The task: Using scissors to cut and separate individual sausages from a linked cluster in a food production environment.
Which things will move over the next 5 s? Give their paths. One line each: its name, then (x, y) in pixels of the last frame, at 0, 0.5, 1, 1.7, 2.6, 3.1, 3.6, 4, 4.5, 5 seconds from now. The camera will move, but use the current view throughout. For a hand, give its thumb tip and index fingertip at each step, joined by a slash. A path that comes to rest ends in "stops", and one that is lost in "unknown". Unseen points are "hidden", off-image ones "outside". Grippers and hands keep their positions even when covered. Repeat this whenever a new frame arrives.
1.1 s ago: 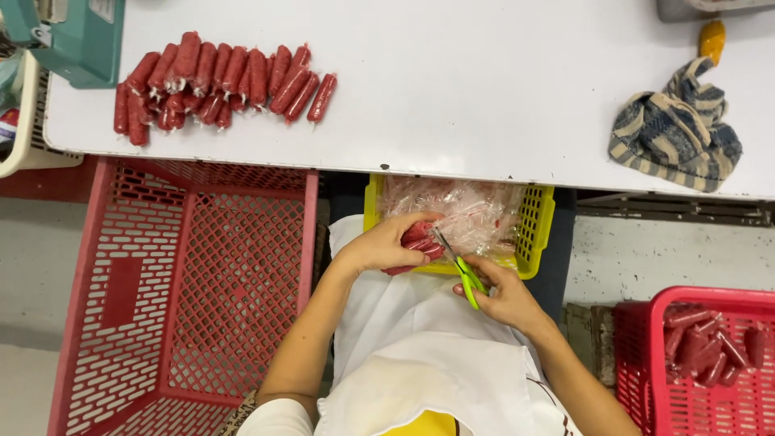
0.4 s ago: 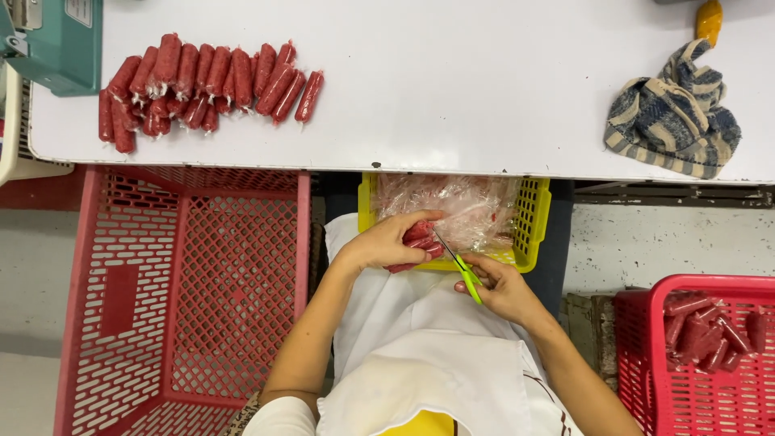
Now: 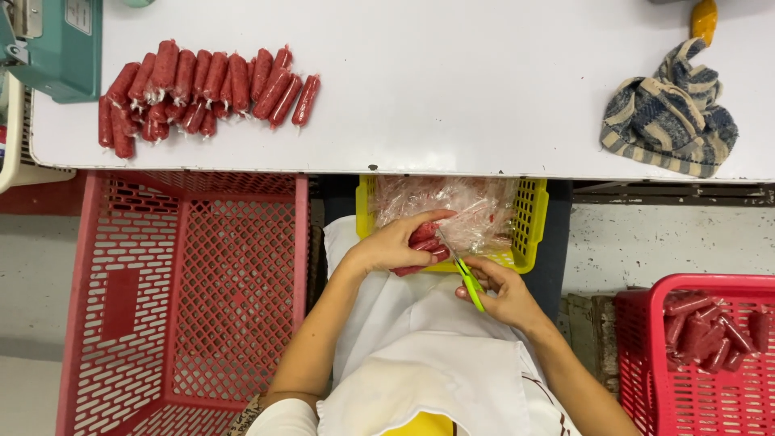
green-handled scissors: (463, 271) (470, 262) (453, 266) (474, 248) (472, 235) (499, 281) stops
small bunch of red sausages: (424, 245) (410, 230) (322, 122) hidden hidden hidden hidden hidden hidden hidden
yellow basket of plastic casings: (451, 223) (451, 223) (451, 223) (451, 223) (459, 228) (488, 240) (514, 249) (187, 302) (157, 359) hidden
left hand: (433, 265)/(450, 218) (420, 226)/(428, 202) (341, 137)/(309, 93) (369, 187)/(370, 174) (387, 224)/(376, 207) (395, 266)/(378, 221) (398, 278)/(372, 268) (58, 272)/(36, 260) (48, 333)/(40, 343) (322, 146)/(332, 129)
right hand: (459, 293)/(459, 256) (467, 282)/(471, 251) (457, 279)/(463, 251) (482, 263)/(482, 234) (495, 255)/(487, 241) (587, 257)/(594, 232) (603, 276)/(632, 247) (379, 360)/(355, 335) (364, 301)/(357, 303) (458, 129)/(455, 119)

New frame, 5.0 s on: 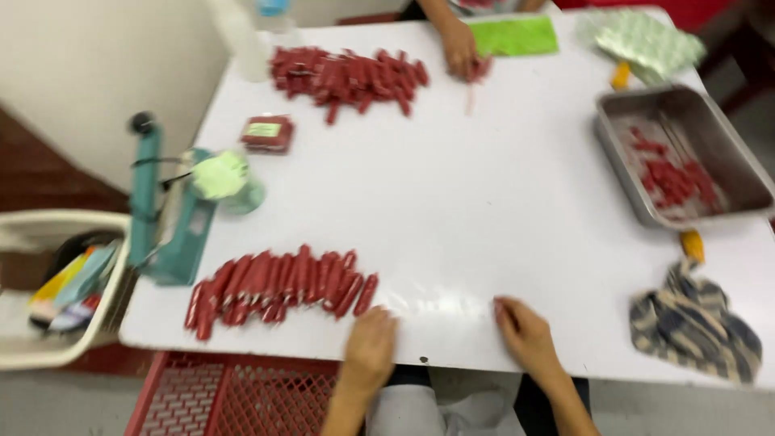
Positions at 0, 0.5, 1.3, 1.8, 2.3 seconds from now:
left hand: (387, 335)/(395, 320) (431, 304)/(429, 287) (421, 295)/(425, 288) unknown
right hand: (500, 314)/(496, 302) (502, 324)/(493, 314) (623, 344)/(614, 335) (643, 359)/(632, 348) (656, 365)/(650, 353)

